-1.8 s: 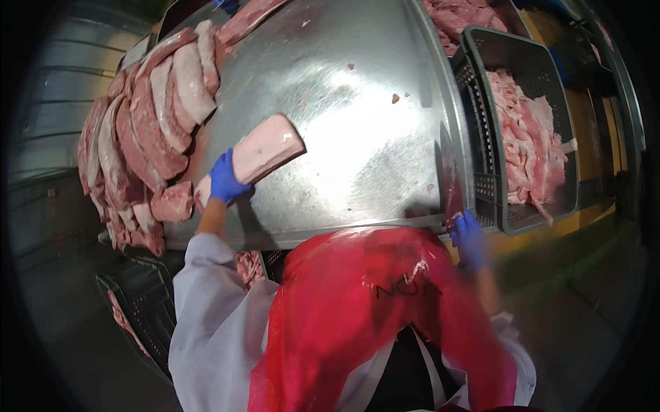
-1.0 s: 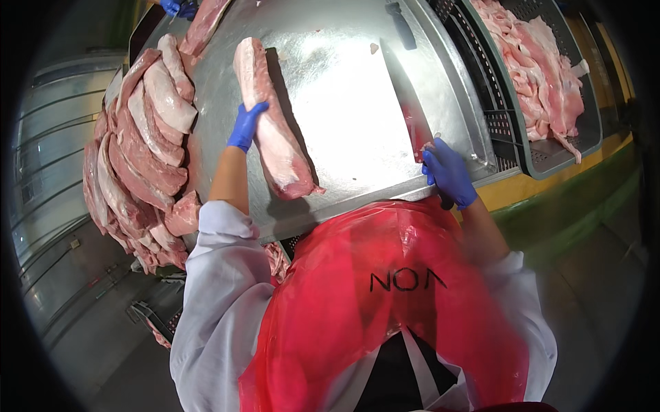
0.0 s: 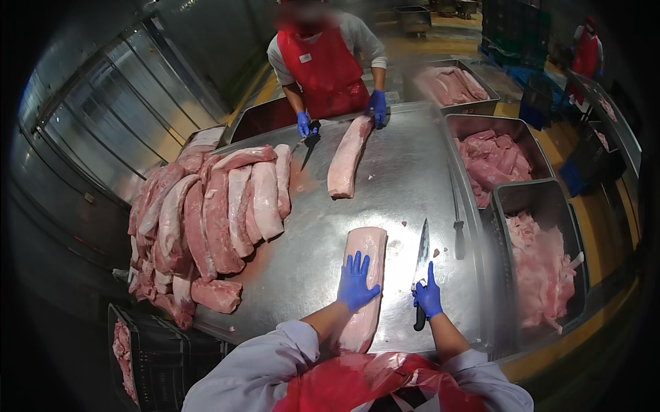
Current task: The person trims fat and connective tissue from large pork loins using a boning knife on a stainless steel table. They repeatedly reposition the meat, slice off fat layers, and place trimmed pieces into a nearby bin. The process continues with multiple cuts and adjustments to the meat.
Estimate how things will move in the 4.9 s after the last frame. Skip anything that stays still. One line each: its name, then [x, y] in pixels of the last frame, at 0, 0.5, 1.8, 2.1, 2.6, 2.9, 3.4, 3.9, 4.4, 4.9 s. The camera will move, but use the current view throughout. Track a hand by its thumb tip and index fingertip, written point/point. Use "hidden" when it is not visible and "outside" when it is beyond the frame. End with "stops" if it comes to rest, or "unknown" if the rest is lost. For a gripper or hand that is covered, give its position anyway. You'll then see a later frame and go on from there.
pork loin: [363, 288] [371, 288] [366, 287] [366, 290] [366, 289] [371, 284] [369, 288] [371, 288] [362, 291] [350, 305]
black-handled boning knife: [423, 270] [427, 274] [400, 240] [401, 278] [392, 319] [408, 371] [453, 358] [461, 310] [395, 285] [360, 329]
long meaty pork strip: hidden hidden hidden hidden hidden hidden hidden hidden [373, 248] [334, 278]
left hand: [379, 287]/[367, 256] [386, 282]/[374, 253] [385, 271]/[378, 244] [385, 270]/[376, 244] [384, 262]/[374, 238] [392, 274]/[373, 241] [358, 284]/[364, 277] [382, 263]/[377, 255] [374, 251]/[370, 248] [346, 249]/[350, 239]
right hand: [418, 286]/[432, 263] [423, 289]/[437, 265] [400, 249]/[405, 224] [399, 279]/[402, 257] [393, 327]/[398, 300] [416, 387]/[417, 362] [450, 382]/[463, 357] [462, 324]/[471, 297] [395, 287]/[392, 262] [362, 330]/[352, 307]

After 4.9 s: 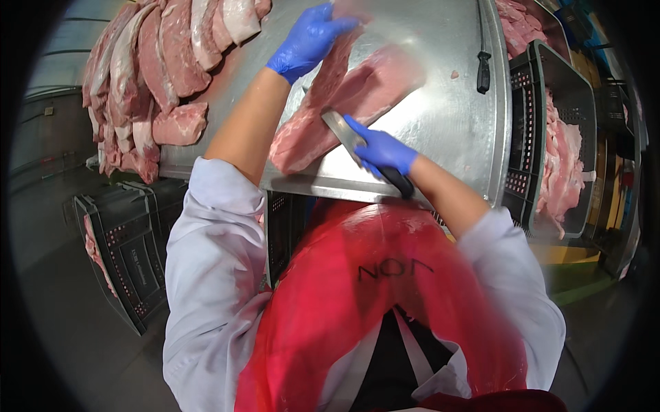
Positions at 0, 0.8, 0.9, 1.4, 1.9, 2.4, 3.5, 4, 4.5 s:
pork loin: [349, 108] [318, 126] [318, 126] [336, 115] [374, 118] [386, 109] stops
black-handled boning knife: [356, 146] [284, 165] [266, 177] [350, 57] [340, 70] [350, 74] [369, 129] [360, 131] [374, 122]
long meaty pork strip: [332, 64] [166, 143] [127, 208] hidden hidden hidden hidden hidden hidden
small pork trimming: hidden hidden hidden hidden hidden hidden [332, 108] [277, 117] [212, 218]
left hand: [356, 23]/[362, 16] [79, 148]/[81, 119] [65, 240]/[60, 212] [266, 199]/[241, 182] [294, 143]/[268, 126] [273, 181]/[251, 172] [319, 102]/[323, 105] [277, 114]/[282, 114] [218, 222]/[208, 222]
right hand: [359, 148]/[347, 116] [284, 161]/[270, 136] [278, 188]/[260, 164] [360, 61]/[342, 32] [357, 81]/[337, 51] [368, 79]/[340, 65] [393, 145]/[369, 117] [382, 147]/[361, 117] [412, 138]/[380, 113]

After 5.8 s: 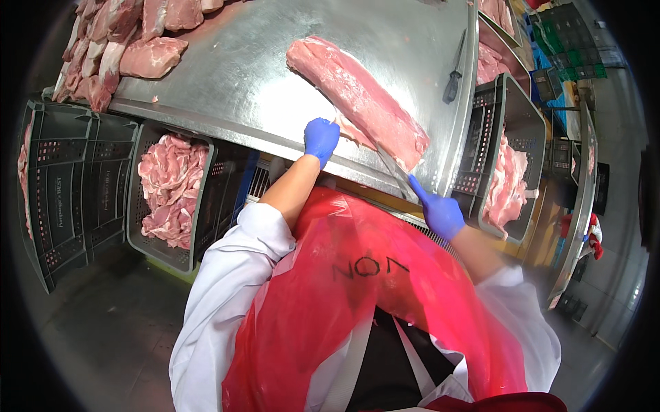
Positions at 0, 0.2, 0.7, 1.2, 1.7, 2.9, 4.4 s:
pork loin: [361, 99] [361, 99] [361, 99] [349, 101] [373, 96] [308, 103] [321, 96]
black-handled boning knife: [400, 175] [373, 138] [417, 202] [434, 192] [440, 238] [426, 157] [380, 127]
short pork trimming: [353, 132] [352, 134] [275, 136] hidden hidden hidden hidden
left hand: [335, 124]/[334, 130] [334, 126]/[334, 132] [258, 129]/[259, 131] [370, 140]/[399, 111] [400, 111]/[415, 79] [369, 129]/[374, 121] [350, 89]/[354, 71]
right hand: [428, 202]/[411, 171] [394, 162]/[378, 130] [438, 234]/[430, 206] [421, 225]/[444, 203] [418, 260]/[445, 252] [416, 178]/[437, 158] [368, 130]/[398, 120]

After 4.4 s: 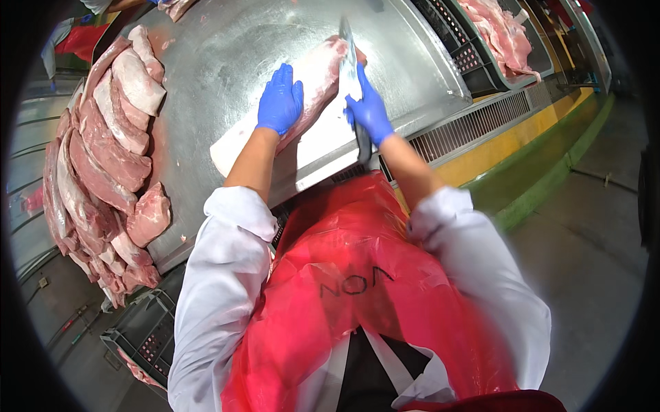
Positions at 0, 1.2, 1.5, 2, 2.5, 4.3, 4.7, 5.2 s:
black-handled boning knife: [354, 88] [336, 71] [355, 95] [315, 104] [319, 156] [281, 140] [377, 87] [364, 63]
long pork fat strip: hidden [309, 52] [302, 65] [294, 58] [267, 75] hidden hidden hidden
left hand: [300, 86]/[287, 69] [320, 51]/[313, 60] [301, 52]/[300, 57] [295, 31]/[292, 38] [258, 27]/[260, 35] unknown
right hand: [348, 100]/[360, 67] [346, 82]/[329, 55] [365, 104]/[342, 78] [316, 110]/[296, 86] [323, 157]/[301, 125] [302, 164]/[279, 132] [381, 107]/[381, 74] [374, 81]/[374, 45]

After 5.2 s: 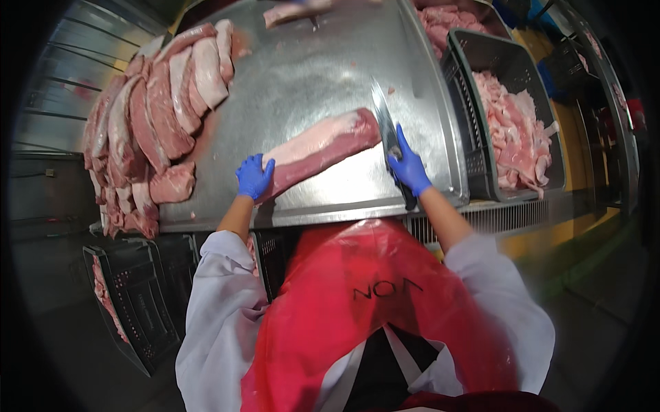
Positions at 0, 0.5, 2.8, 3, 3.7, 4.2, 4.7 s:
pork loin: [315, 150] [311, 153] [318, 145] [317, 147] [308, 152] [308, 148] [297, 152]
black-handled boning knife: [390, 139] [376, 145] [341, 141] [354, 164] [332, 184] [298, 169] [279, 185]
thin pork fat strip: hidden hidden [320, 104] [313, 108] [288, 113] [275, 117] [234, 138]
left hand: [274, 162]/[263, 155] [291, 154]/[285, 149] [322, 92]/[321, 97] [311, 90]/[311, 93] [279, 83]/[283, 86] [263, 78]/[265, 78] [208, 86]/[209, 83]
right hand: [391, 157]/[404, 126] [375, 164]/[386, 133] [344, 149]/[334, 123] [363, 174]/[347, 145] [337, 192]/[326, 163] [302, 178]/[294, 149] [282, 193]/[278, 168]

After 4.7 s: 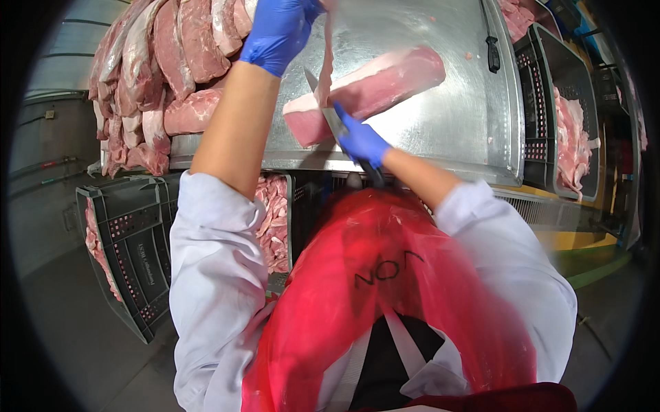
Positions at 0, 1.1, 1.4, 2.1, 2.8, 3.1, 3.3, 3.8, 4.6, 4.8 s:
pork loin: [365, 93] [360, 93] [360, 93] [376, 96] [375, 107] [377, 101] [375, 100] [372, 97] [367, 91] [364, 90]
black-handled boning knife: [338, 126] [333, 131] [431, 88] [422, 79] [410, 57] [403, 81] [399, 81] [402, 105] [371, 103] [380, 138]
thin pork fat strip: [327, 51] hidden [614, 163] hidden hidden hidden hidden hidden hidden hidden
narrow pink fat strip: hidden hidden hidden hidden [386, 52] [385, 62] [378, 57] [374, 53] [346, 51] [314, 51]
right hand: [342, 135]/[339, 106] [343, 144]/[322, 103] [430, 106]/[435, 76] [422, 86]/[429, 61] [410, 72]/[417, 45] [405, 94]/[408, 64] [400, 88]/[400, 59] [401, 99]/[392, 71] [375, 105]/[361, 80] [388, 136]/[368, 109]

